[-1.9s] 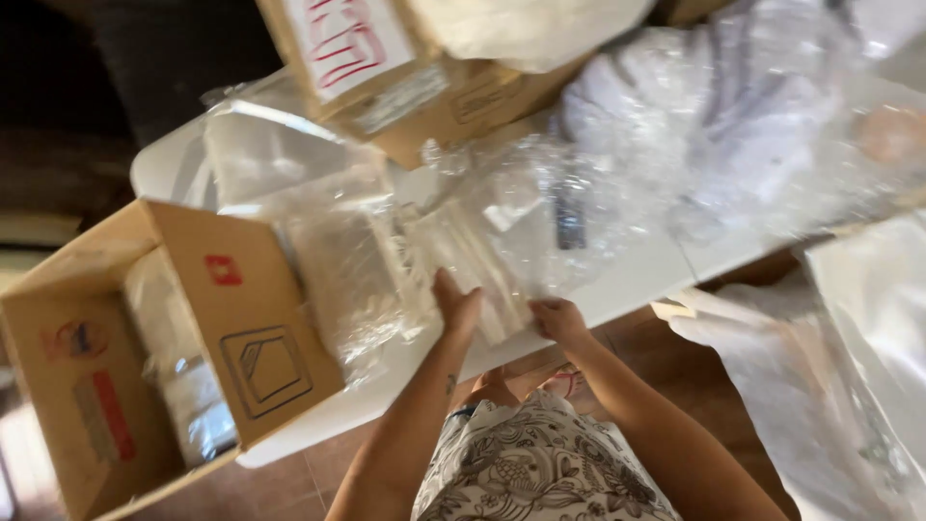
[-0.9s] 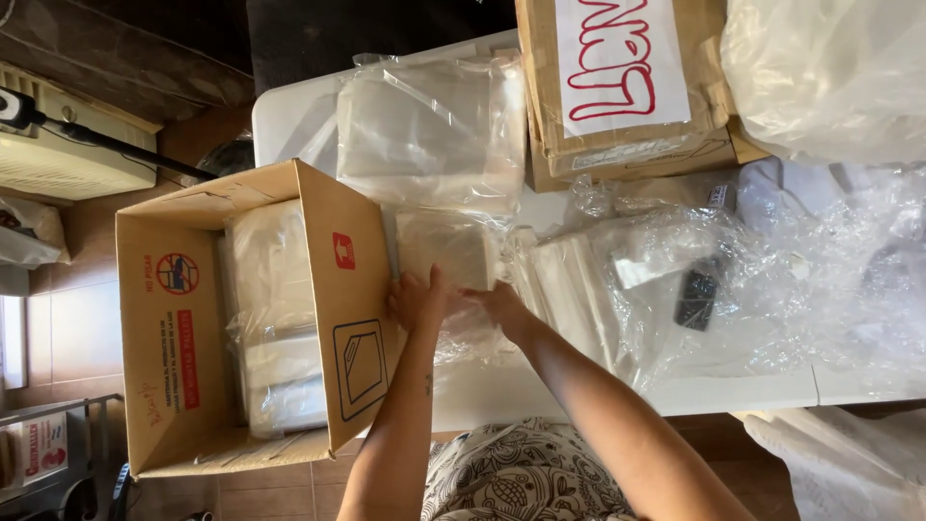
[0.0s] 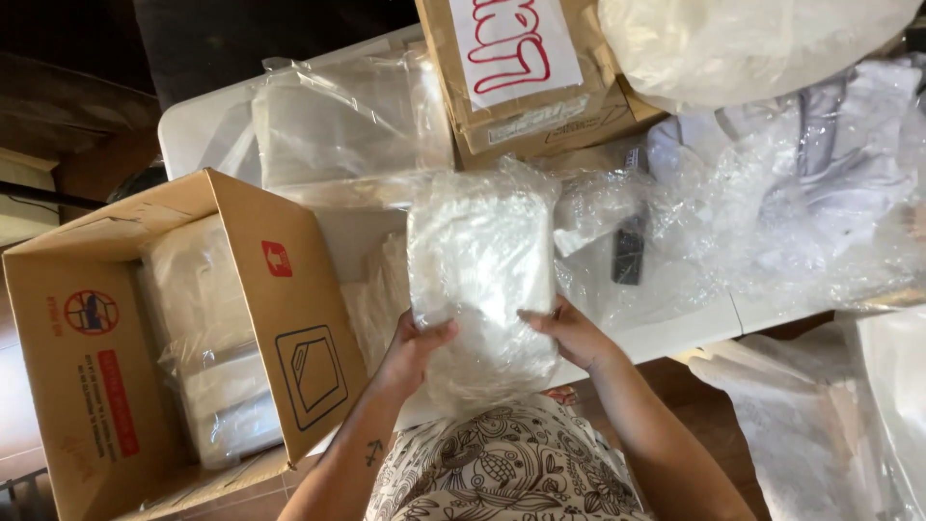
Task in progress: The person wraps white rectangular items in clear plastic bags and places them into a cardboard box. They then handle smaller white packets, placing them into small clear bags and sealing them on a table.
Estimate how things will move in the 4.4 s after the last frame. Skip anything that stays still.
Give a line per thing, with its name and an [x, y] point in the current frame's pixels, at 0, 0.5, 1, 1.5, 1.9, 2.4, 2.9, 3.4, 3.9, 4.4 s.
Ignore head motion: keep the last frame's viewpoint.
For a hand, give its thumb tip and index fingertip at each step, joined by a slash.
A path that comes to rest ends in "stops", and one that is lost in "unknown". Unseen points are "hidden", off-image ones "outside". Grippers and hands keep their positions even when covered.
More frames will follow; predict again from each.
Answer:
large pack of clear bags: [482, 282] [696, 337] [701, 341] [684, 325] [650, 312] [629, 305] [589, 311] [591, 306] [492, 278] [488, 280]
flat pack of shiny clear bags: hidden [437, 291] [440, 290] [450, 290] [457, 289] [434, 300] stops
squarish white pack of bags: [379, 297] [379, 297] [379, 297] [379, 297] [379, 297] [377, 346] [381, 342] [381, 354] [380, 353] [370, 322]
left hand: [453, 338]/[445, 312] [441, 348]/[414, 322] [409, 265]/[363, 252] [430, 286]/[416, 265] [469, 286]/[445, 247] [375, 278]/[371, 278] [367, 318]/[373, 291] [361, 327]/[373, 314] [356, 339]/[369, 330] [364, 332]/[376, 314]
right hand: [523, 318]/[516, 292] [690, 362]/[663, 347] [708, 381]/[667, 359] [693, 363]/[658, 337] [666, 354]/[633, 330] [650, 337]/[610, 304] [622, 352]/[604, 328] [617, 343]/[603, 316] [515, 299]/[523, 276] [353, 367]/[394, 324]

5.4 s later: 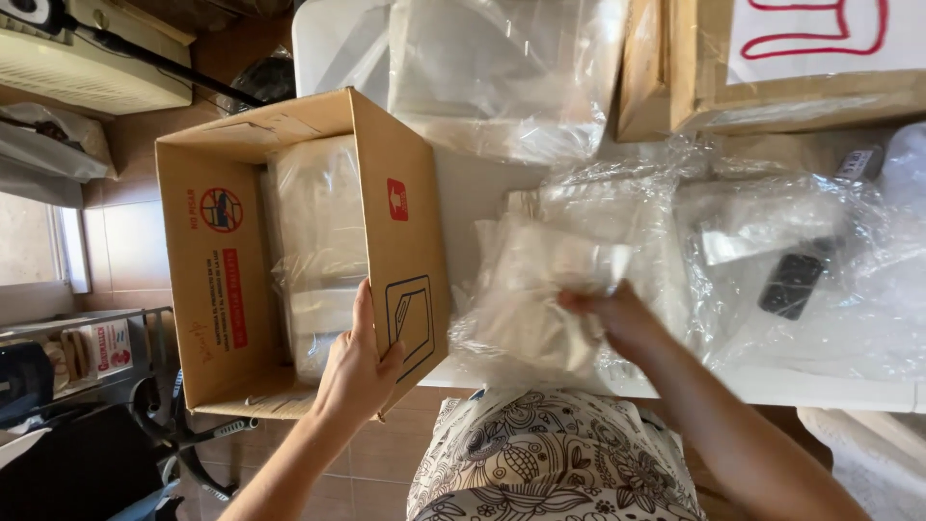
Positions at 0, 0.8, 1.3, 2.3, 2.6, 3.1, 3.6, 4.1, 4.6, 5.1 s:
squarish white pack of bags: [535, 297] outside outside outside outside outside outside outside outside hidden
left hand: [397, 346]/[365, 282] outside/[858, 495] outside outside outside outside outside outside outside outside
right hand: [560, 300]/[558, 291] outside/[867, 501] outside outside outside outside outside outside outside outside

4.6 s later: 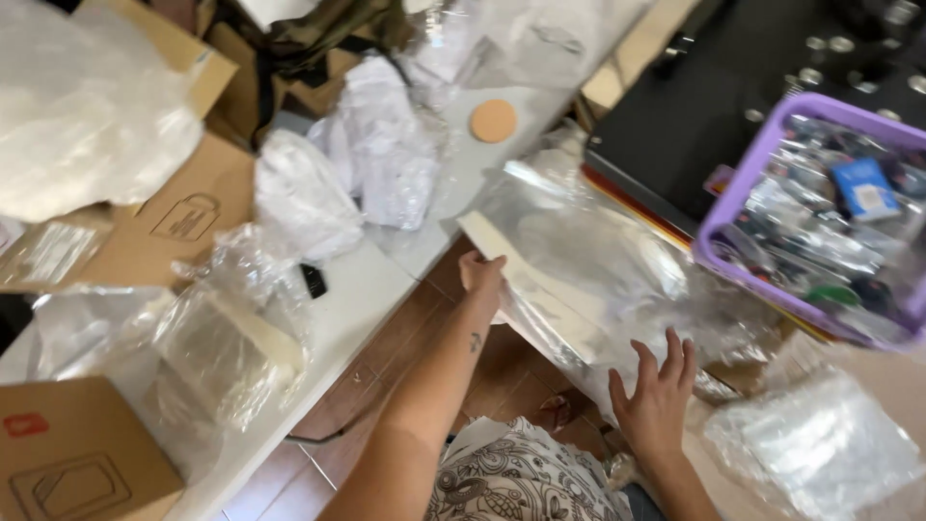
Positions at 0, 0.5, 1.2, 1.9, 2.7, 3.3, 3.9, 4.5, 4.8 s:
small white pack of bags: hidden hidden [238, 268] [254, 253] [329, 329] [279, 301] [277, 323] [218, 281] [384, 339]
left hand: [504, 258]/[482, 253] [389, 311]/[395, 303] [171, 372]/[165, 376] [192, 386]/[166, 393] [280, 272]/[255, 219] [248, 262]/[254, 247] [274, 253]/[267, 234] [182, 267]/[230, 265] [370, 349]/[386, 320]
right hand: [613, 369]/[634, 345] [470, 358]/[476, 332] [161, 402]/[165, 391] [232, 263]/[278, 274] [321, 337]/[368, 332] [289, 301]/[297, 329] [272, 317]/[290, 330] [184, 257]/[248, 254] [364, 332]/[384, 294]

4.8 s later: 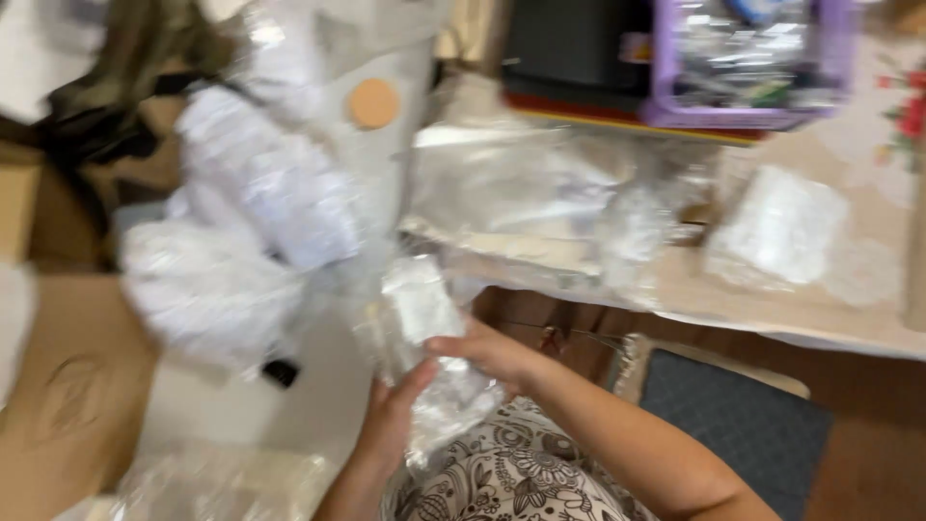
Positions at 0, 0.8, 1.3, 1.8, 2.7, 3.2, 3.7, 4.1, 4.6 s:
squarish white pack of bags: [781, 224] [803, 211] [814, 214] [611, 204] stops
small white pack of bags: [431, 347] outside outside outside outside outside outside outside outside
left hand: [434, 363]/[413, 332] [766, 235]/[713, 193] [757, 228]/[760, 214] [594, 214]/[574, 218] [925, 212]/[920, 143] outside/[875, 164] [895, 212]/[884, 212] outside outside
right hand: [427, 346]/[401, 306] outside/[920, 178] outside [903, 262]/outside outside outside outside outside outside

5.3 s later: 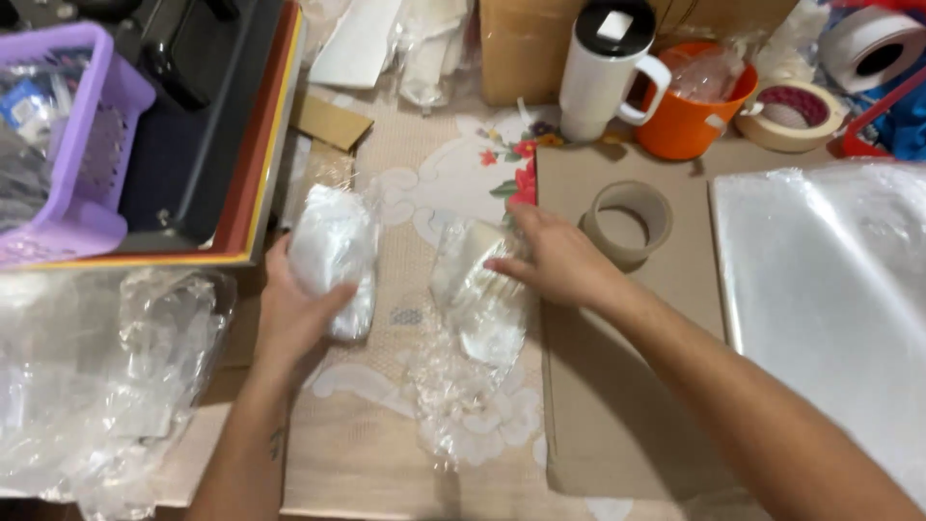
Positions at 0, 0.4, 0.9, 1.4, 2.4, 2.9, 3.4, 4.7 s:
cream pack of narrow bags: [485, 289] [485, 304] [458, 288] [451, 257] [483, 255] [483, 254] [463, 265] [459, 209]
stack of narrow clear bags: hidden hidden hidden hidden hidden hidden [450, 312] [420, 344]
left hand: [363, 287]/[293, 237] [437, 460]/[464, 355] [408, 410]/[430, 378] [411, 382]/[414, 324] [503, 281]/[494, 224] [498, 271]/[496, 232] [454, 328]/[441, 258] [416, 366]/[426, 289]
right hand: [493, 266]/[510, 206] [512, 242]/[513, 249] [478, 187]/[483, 191] [402, 315]/[427, 260] [398, 364]/[412, 340] [447, 359]/[441, 348] [487, 252]/[532, 214] [463, 286]/[456, 244]

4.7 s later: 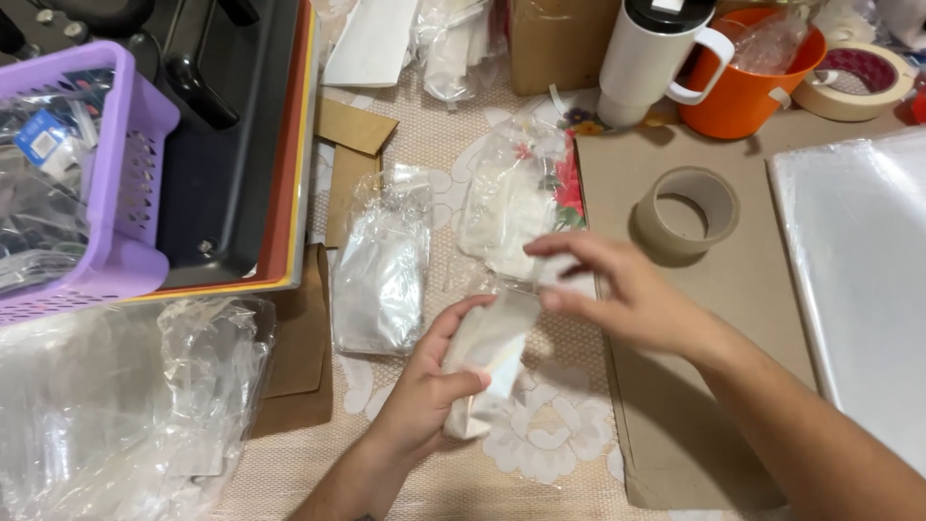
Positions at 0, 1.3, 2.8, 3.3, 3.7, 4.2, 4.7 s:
stack of narrow clear bags: [489, 362] [730, 306] [474, 331] [519, 299] [542, 298] [516, 301] [522, 301]
loose small clear bags: hidden hidden hidden [546, 389] [550, 405] [541, 394] [553, 407]
left hand: [488, 387]/[489, 301] [697, 339]/[700, 256] [483, 308]/[508, 301] [531, 283]/[555, 284] [589, 325]/[582, 297] [543, 285]/[554, 286] [522, 285]/[561, 277]
right hand: [542, 299]/[522, 251] [788, 303]/[814, 314] [524, 384]/[535, 365] [592, 340]/[586, 351] [575, 305]/[588, 304] [577, 367]/[567, 350] [598, 382]/[605, 378]

